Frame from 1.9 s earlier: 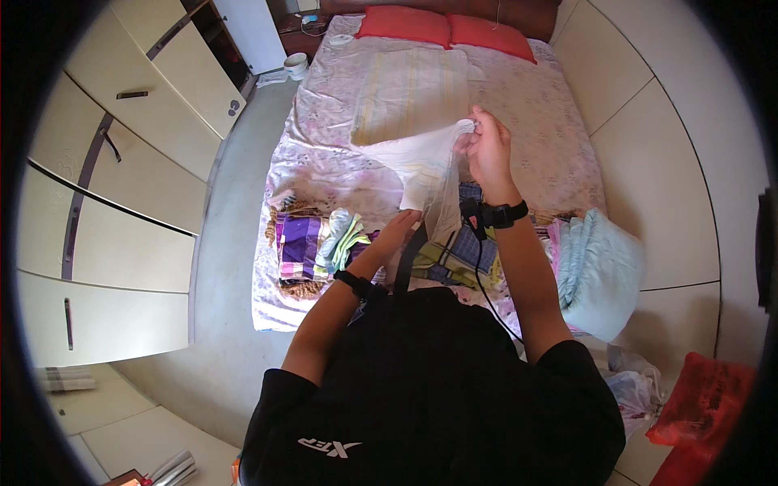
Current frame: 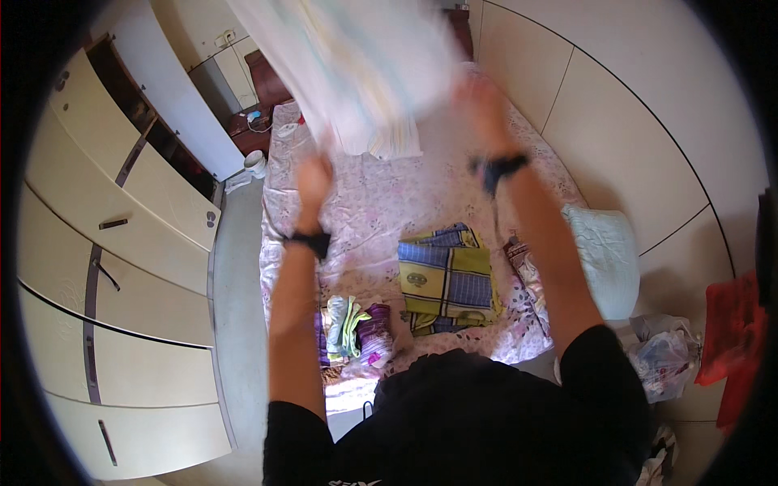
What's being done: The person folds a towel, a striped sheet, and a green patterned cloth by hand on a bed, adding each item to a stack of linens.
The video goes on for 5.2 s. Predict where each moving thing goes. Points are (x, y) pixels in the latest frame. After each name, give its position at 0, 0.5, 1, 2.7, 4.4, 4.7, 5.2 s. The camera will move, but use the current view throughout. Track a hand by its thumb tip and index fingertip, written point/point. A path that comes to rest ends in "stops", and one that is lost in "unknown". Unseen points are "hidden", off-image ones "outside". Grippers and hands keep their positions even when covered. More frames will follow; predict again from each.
pale striped sheet: (359, 61) (422, 226) (384, 74) outside (490, 277) (486, 261) (379, 237)
left hand: (353, 155)/(352, 154) (373, 306)/(372, 304) (334, 50)/(332, 39) unknown
right hand: (497, 105)/(498, 98) (461, 298)/(466, 293) (555, 65)/(544, 66) unknown

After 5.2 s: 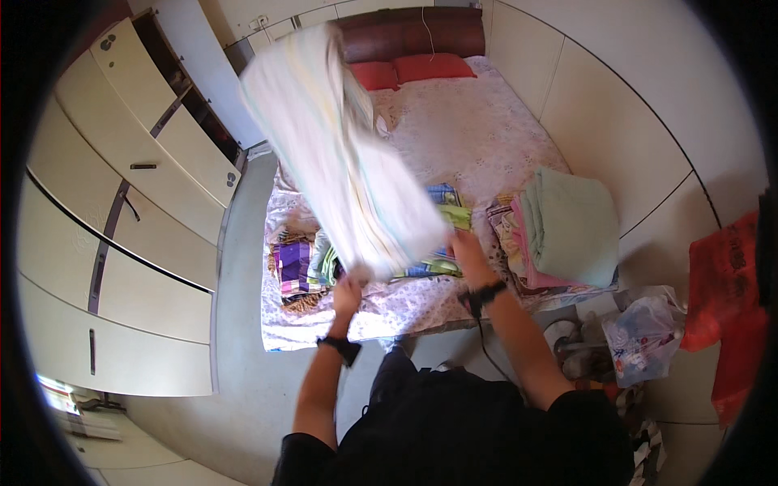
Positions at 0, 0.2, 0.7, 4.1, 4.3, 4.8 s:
pale striped sheet: (334, 164) (335, 230) (317, 232) (342, 45) (393, 133) (401, 201)
left hand: (356, 274)/(357, 277) (377, 361)/(376, 362) (385, 335)/(380, 332) (244, 123)/(240, 127) (319, 257)/(309, 254) (324, 297)/(327, 308)
right hand: (449, 229)/(447, 241) (450, 315)/(452, 323) (418, 313)/(424, 322) (462, 93)/(458, 101) (480, 236)/(477, 242) (507, 277)/(506, 279)

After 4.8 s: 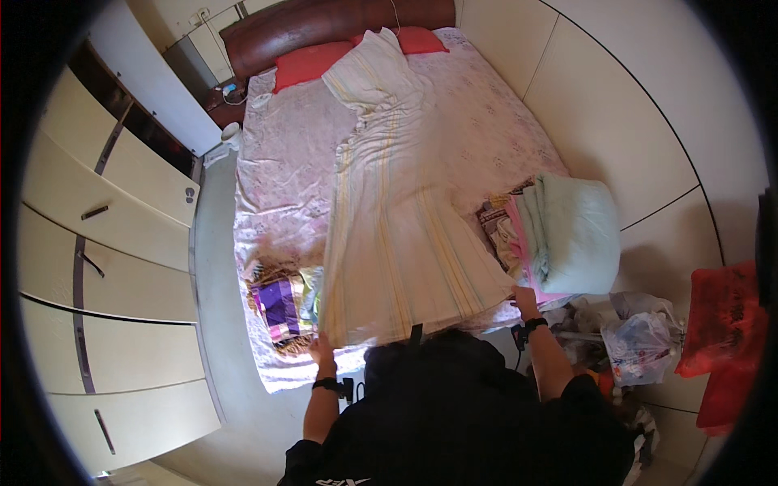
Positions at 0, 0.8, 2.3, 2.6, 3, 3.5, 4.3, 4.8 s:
pale striped sheet: (395, 213) (424, 166) (424, 166) (424, 166) (424, 166) (424, 166) (424, 166) (425, 158)
left hand: (322, 329)/(327, 339) (366, 459)/(365, 459) (218, 397)/(219, 401) (168, 287)/(170, 291) (162, 254)/(162, 258) (184, 204)/(185, 205) (266, 84)/(275, 76) (314, 84)/(318, 66)
right hand: (512, 289)/(511, 290) (422, 366)/(429, 367) (220, 323)/(229, 322) (251, 280)/(255, 286) (213, 226)/(218, 228) (234, 167)/(240, 172) (279, 115)/(279, 119) (342, 94)/(341, 96)

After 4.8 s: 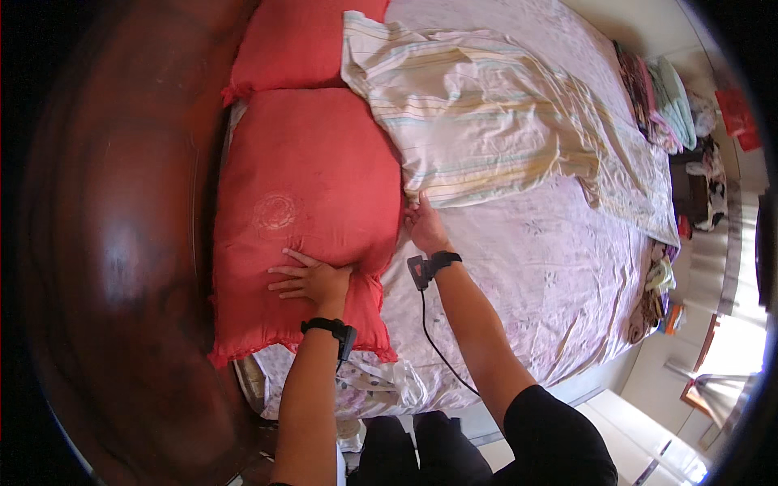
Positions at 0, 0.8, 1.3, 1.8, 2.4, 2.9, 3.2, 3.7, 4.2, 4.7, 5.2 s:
pale striped sheet: (511, 122) (511, 170) (503, 189) (476, 221) (462, 229) (456, 231) (460, 232) (458, 212) (461, 204) (449, 191) (440, 201)
left hand: (349, 261)/(281, 245) (389, 300)/(388, 296) (245, 302)/(251, 309) (313, 205)/(265, 168) (291, 169)/(280, 170) (291, 122)/(273, 112) (299, 145)/(294, 149) (173, 91)/(170, 95) (226, 265)/(187, 244) (288, 323)/(287, 330) (252, 341)/(254, 342)
right hand: (420, 192)/(417, 198) (425, 355)/(410, 381) (421, 268)/(384, 255) (412, 334)/(411, 335) (409, 338)/(408, 339) (408, 340)/(410, 340) (410, 340)/(410, 340) (381, 351)/(360, 372) (299, 321)/(285, 331) (421, 293)/(406, 292) (432, 298)/(424, 295)

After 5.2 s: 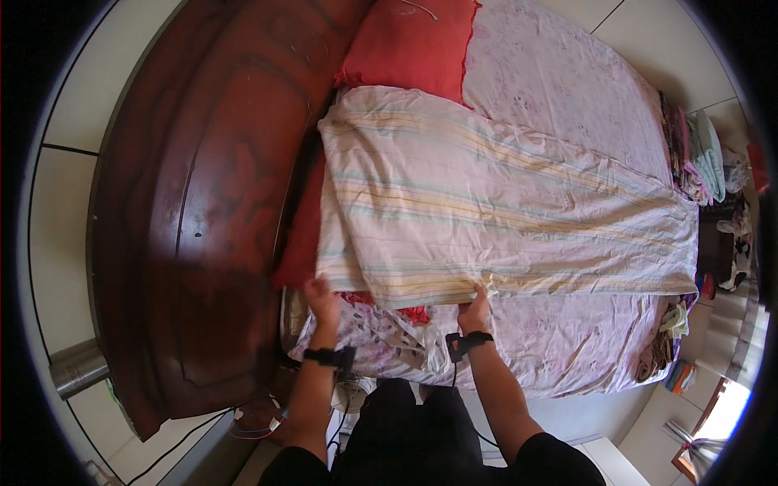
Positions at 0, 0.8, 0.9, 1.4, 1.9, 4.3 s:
pale striped sheet: (498, 213) (518, 194) (524, 185) (542, 172) stops
left hand: (321, 273)/(320, 276) (250, 209)/(254, 208) (279, 125)/(283, 126) (400, 260)/(397, 232) (377, 362)/(373, 354) (682, 353)/(679, 352)
right hand: (478, 282)/(472, 279) (552, 239)/(547, 242) (573, 194)/(566, 198) (467, 309)/(462, 307) (488, 440)/(483, 440) (661, 404)/(659, 404)

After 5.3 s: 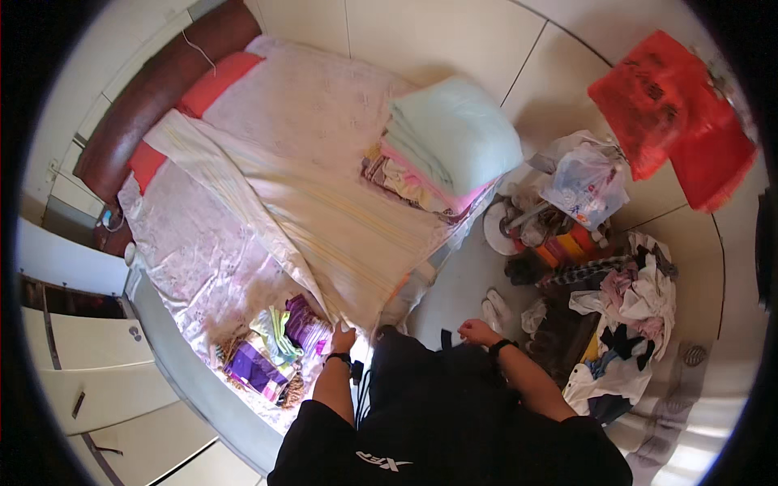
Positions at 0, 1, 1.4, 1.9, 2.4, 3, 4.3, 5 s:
pale striped sheet: (310, 219) (323, 177) (308, 177) (302, 182) (322, 188) (296, 202) (293, 203) (314, 246)
left hand: (353, 324)/(339, 317) (422, 234)/(420, 225) (398, 252)/(397, 263) (433, 241)/(428, 246) (393, 256)/(397, 266) (378, 307)/(382, 313) (348, 310)/(362, 314) (398, 349)/(387, 351)
right hand: (459, 327)/(461, 330) (405, 221)/(407, 233) (369, 248)/(375, 257) (423, 212)/(422, 206) (418, 216)/(417, 205) (424, 240)/(424, 239) (409, 230)/(406, 218) (440, 270)/(433, 247)

